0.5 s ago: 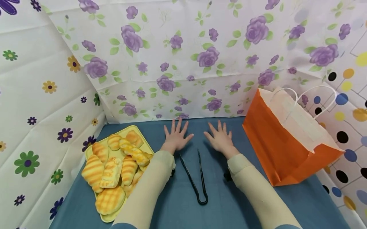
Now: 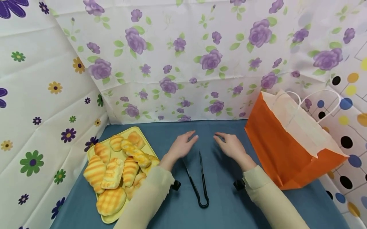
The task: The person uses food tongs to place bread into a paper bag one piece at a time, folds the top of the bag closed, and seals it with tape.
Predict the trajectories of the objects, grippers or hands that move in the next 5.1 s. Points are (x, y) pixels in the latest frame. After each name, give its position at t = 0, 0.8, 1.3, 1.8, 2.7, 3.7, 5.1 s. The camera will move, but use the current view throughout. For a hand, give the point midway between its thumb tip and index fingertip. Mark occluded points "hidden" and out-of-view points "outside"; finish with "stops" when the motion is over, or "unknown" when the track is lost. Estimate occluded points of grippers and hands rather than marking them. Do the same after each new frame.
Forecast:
orange paper bag: (292, 143) (292, 143) (292, 143) (292, 143) (292, 142) (289, 145) (259, 143)
left hand: (195, 133) (190, 147) (187, 145) (185, 145) (188, 148) (192, 149) (213, 122)
right hand: (211, 134) (238, 140) (270, 144) (316, 150) (320, 150) (326, 151) (294, 129)

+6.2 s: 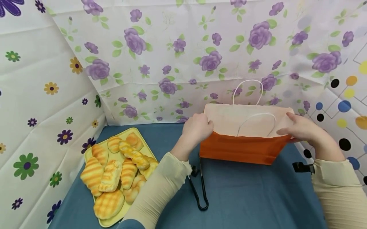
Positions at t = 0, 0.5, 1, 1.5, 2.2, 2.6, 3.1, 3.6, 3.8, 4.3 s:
black-handled metal tongs: (197, 184) (197, 184) (197, 184) (197, 184) (197, 184) (197, 184) (198, 180) (194, 179) (190, 176) (186, 169)
left hand: (204, 126) (203, 129) (209, 124) (202, 118) (193, 167) (193, 170) (198, 169) (196, 168) (192, 167) (183, 161)
right hand: (278, 121) (278, 124) (276, 127) (274, 126) stops

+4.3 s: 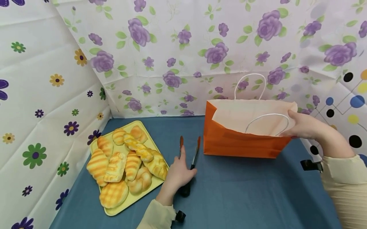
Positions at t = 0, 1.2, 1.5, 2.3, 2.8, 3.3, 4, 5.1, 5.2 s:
orange paper bag: (247, 129) (243, 131) (242, 130) (240, 134) (237, 136) stops
black-handled metal tongs: (189, 163) (165, 150) (147, 149) (106, 160) (103, 168) (107, 170) (108, 174) (126, 145) (136, 140)
rectangular ridged bread: (116, 167) (116, 167) (116, 167) (116, 167) (116, 167) (116, 167) (114, 166) (134, 131) (143, 128)
left hand: (187, 155) (167, 149) (147, 149) (101, 161) (97, 172) (103, 174) (104, 180) (122, 148) (131, 144)
right hand: (279, 121) (275, 122) (273, 123) (271, 124) (268, 125) stops

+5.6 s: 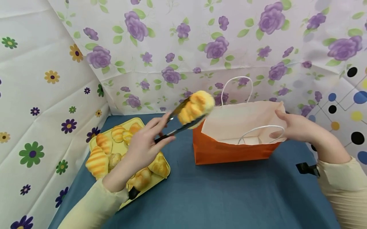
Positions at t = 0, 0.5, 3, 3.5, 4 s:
orange paper bag: (237, 133) (236, 136) (238, 140) stops
black-handled metal tongs: (178, 124) (221, 116) hidden hidden (243, 144)
rectangular ridged bread: (196, 108) (243, 110) hidden hidden (242, 146)
left hand: (172, 126) (215, 117) unknown
right hand: (267, 121) (266, 121) (269, 127) (267, 129) (268, 131)

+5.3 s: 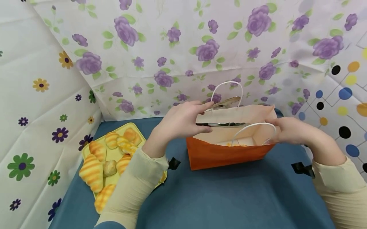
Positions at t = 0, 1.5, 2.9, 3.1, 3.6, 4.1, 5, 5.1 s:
black-handled metal tongs: (218, 116) (160, 131) (136, 157) (129, 158) (107, 164) (88, 172) (77, 182) (77, 182)
left hand: (211, 117) (156, 136) (133, 159) (127, 159) (105, 166) (86, 175) (75, 187) (74, 187)

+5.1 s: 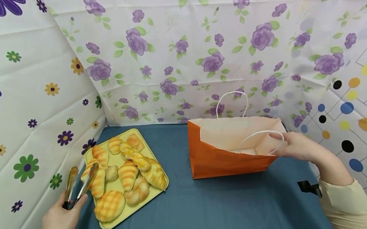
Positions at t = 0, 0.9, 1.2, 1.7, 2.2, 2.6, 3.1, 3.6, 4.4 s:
black-handled metal tongs: (78, 186) (83, 186) (84, 189) (87, 189) (79, 184) (92, 173) (135, 141) (192, 122) (226, 124)
large striped croissant: (94, 177) (94, 177) (94, 177) (93, 174) (85, 162) (98, 148) (147, 116) (219, 106) (253, 117)
left hand: (75, 192) (80, 192) (83, 197) (84, 197) (80, 191) (90, 175) (132, 144) (183, 126) (217, 125)

